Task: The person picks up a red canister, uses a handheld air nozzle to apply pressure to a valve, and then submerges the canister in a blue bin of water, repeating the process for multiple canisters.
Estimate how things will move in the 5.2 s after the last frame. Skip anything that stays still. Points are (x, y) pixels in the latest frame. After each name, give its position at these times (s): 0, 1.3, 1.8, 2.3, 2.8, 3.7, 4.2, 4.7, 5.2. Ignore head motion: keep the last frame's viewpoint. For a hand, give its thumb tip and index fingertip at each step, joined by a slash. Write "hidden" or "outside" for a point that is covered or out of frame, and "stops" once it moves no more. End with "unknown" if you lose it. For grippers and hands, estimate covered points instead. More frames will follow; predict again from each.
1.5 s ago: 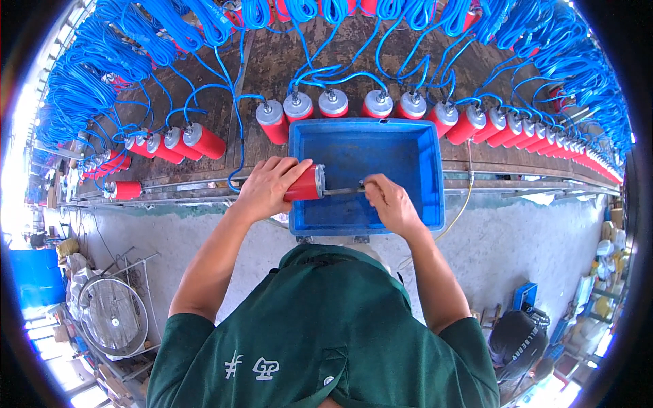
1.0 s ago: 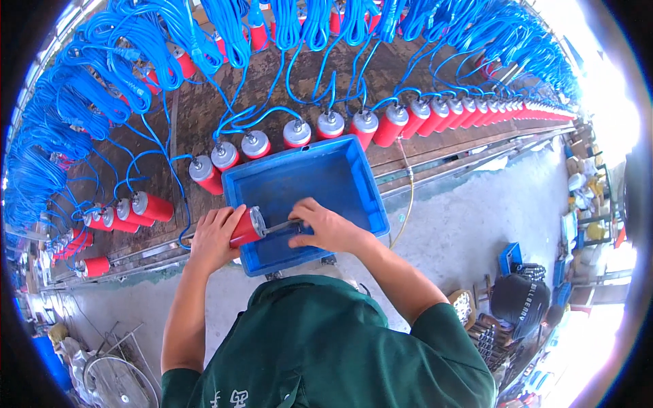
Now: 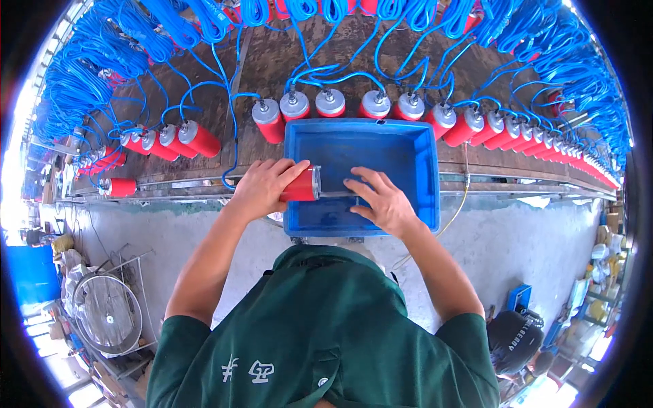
red canister with blue cord: (291, 184) (279, 182) (281, 182) (287, 180) (290, 179) (290, 177) (294, 175) (350, 169) (340, 171)
metal T-handle valve stem: (346, 194) (332, 187) (334, 186) (342, 183) (345, 183) (344, 182) (349, 177) (394, 176) (388, 176)
metal air nozzle with hose: (467, 161) (466, 160) (474, 165) (430, 200) (379, 197) (376, 195) (450, 182) (481, 227) (468, 163)
left hand: (282, 203)/(307, 162) (282, 199)/(294, 159) (285, 200)/(293, 157) (288, 197)/(299, 154) (289, 197)/(302, 154) (285, 199)/(302, 154) (292, 195)/(308, 151) (349, 187)/(370, 153) (339, 178)/(353, 161)
right hand: (354, 205)/(355, 180) (460, 168)/(466, 168) (469, 166)/(466, 170) (417, 173)/(414, 175) (378, 168)/(367, 174) (375, 168)/(366, 175) (444, 164)/(440, 151) (474, 237)/(473, 243) (467, 177)/(469, 163)

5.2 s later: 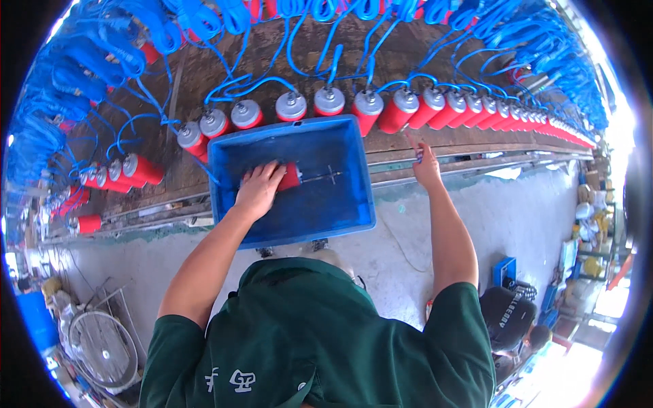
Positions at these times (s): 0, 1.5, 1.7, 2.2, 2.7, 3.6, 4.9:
left hand: (274, 186)/(285, 167) (285, 212)/(282, 197) (289, 212)/(285, 196) stops
right hand: (417, 163)/(418, 148) (377, 190)/(377, 177) stops

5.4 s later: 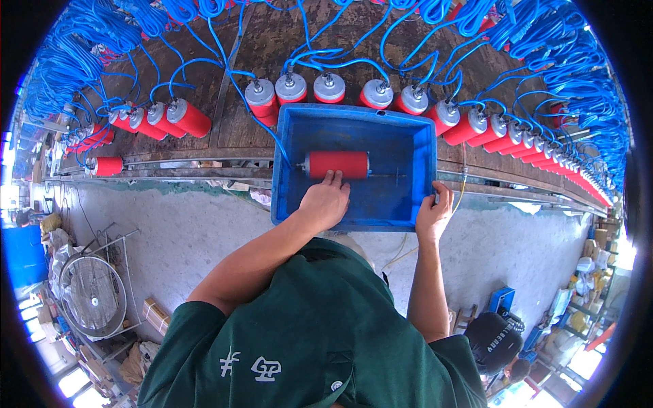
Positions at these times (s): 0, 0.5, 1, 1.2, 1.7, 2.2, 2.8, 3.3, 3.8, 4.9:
red canister with blue cord: (338, 164) (336, 165) (337, 164) (337, 165) (338, 164) (336, 161) (333, 159) (318, 144) (297, 153) (274, 157)
metal T-handle valve stem: (389, 175) (389, 175) (389, 175) (389, 175) (388, 175) (385, 171) (379, 171) (363, 175) (347, 182) (330, 175)
left hand: (345, 200)/(342, 183) (345, 199)/(342, 182) (345, 199)/(342, 182) (345, 199)/(342, 181) (344, 199)/(342, 181) (336, 173)/(344, 154) (327, 174)/(352, 139) (301, 160)/(348, 129) (282, 171)/(329, 137) (271, 178)/(301, 137)
right hand: (433, 197)/(436, 183) (433, 197)/(435, 183) (433, 197)/(435, 183) (433, 197)/(435, 183) (433, 197)/(435, 183) (430, 195)/(432, 181) (424, 193)/(430, 180) (423, 190)/(430, 178) (351, 186)/(357, 178) (341, 184)/(334, 168)

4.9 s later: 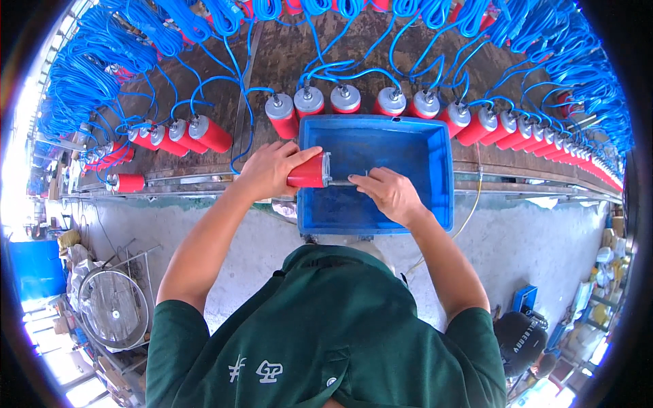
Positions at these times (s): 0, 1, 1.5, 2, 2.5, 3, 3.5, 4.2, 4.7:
metal T-handle valve stem: (352, 183) (358, 184) (358, 185) (346, 185) (345, 185) (372, 179) (350, 171) (351, 177) (347, 183)
left hand: (295, 189)/(322, 148) (294, 187)/(324, 148) (297, 188)/(327, 149) (299, 188)/(329, 150) (299, 188)/(329, 150) (300, 187)/(330, 150) (270, 169)/(250, 169) (271, 157)/(283, 160) (276, 157)/(287, 165)
right hand: (362, 190)/(355, 175) (375, 175)/(361, 176) (368, 200)/(362, 180) (343, 188)/(356, 186) (345, 193)/(355, 191) (349, 168)/(356, 173) (325, 179)/(340, 175) (330, 173)/(340, 175) (319, 202)/(334, 174)

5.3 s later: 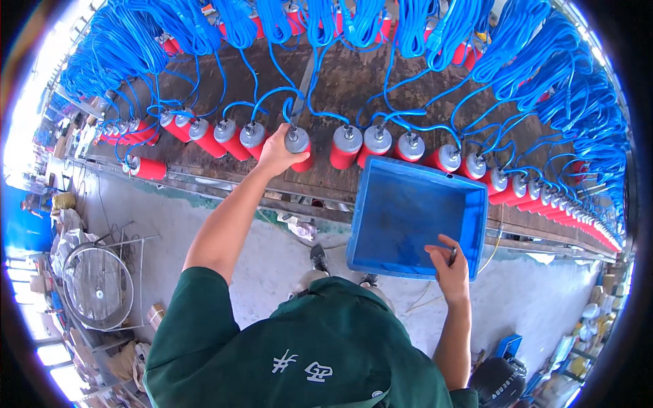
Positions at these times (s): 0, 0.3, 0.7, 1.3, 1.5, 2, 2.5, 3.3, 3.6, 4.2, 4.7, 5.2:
red canister with blue cord: (346, 147) (346, 147) (346, 147) (346, 147) (346, 147) (339, 151) (344, 175) (343, 210) stops
metal T-handle valve stem: (452, 256) (446, 261) (441, 257) (448, 258) (444, 264) (438, 273) (425, 261) (407, 240) (402, 241) (402, 238) stops
left hand: (308, 153)/(291, 128) (308, 153)/(296, 124) (308, 149)/(290, 122) (301, 154)/(276, 127) (340, 166)/(325, 135) (354, 160)/(335, 132) (323, 157)/(310, 150) (311, 188)/(326, 192) stops
right hand: (433, 250)/(440, 237) (428, 254)/(433, 244) (426, 250)/(429, 241) (437, 259)/(439, 256) (442, 270)/(439, 263) (435, 277)/(434, 264) (423, 273)/(424, 259) (416, 249)/(414, 238) (408, 249)/(407, 237) (420, 240)/(415, 240) (423, 233)/(413, 252) (420, 231)/(413, 247)

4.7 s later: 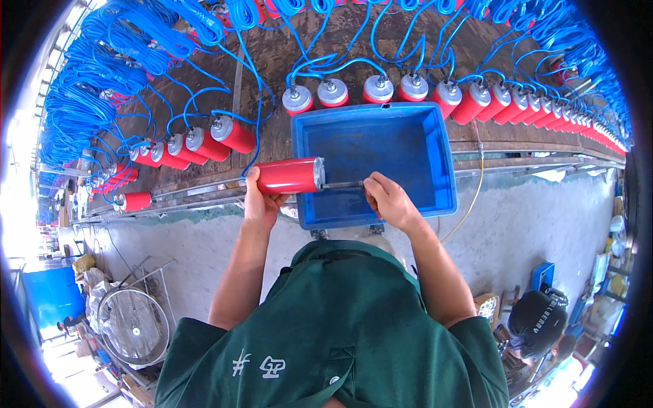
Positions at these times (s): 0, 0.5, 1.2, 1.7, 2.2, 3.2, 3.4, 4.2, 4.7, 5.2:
metal T-handle valve stem: (350, 185) (349, 185) (350, 183) (350, 184) (349, 180) (348, 184) (337, 189) (339, 181) (352, 178) (354, 178)
metal air nozzle with hose: (477, 138) (477, 138) (477, 138) (477, 138) (477, 138) (477, 138) (477, 138) (496, 154) (428, 180) (394, 192)
left hand: (252, 166)/(273, 166) (253, 167)/(276, 165) (253, 168)/(273, 167) (255, 167)/(273, 166) (253, 167)/(274, 165) (253, 169)/(269, 166) (243, 174)/(257, 170) (246, 173)/(262, 171) (253, 169)/(272, 167) (256, 168)/(275, 167)
right hand: (369, 173)/(372, 197) (368, 172)/(371, 191) (363, 189)/(365, 172) (360, 197)/(359, 172) (359, 190)/(360, 168) (357, 181)/(360, 181) (448, 138)/(450, 139) (494, 153)/(495, 137) (417, 160)/(422, 159) (390, 166)/(379, 169)

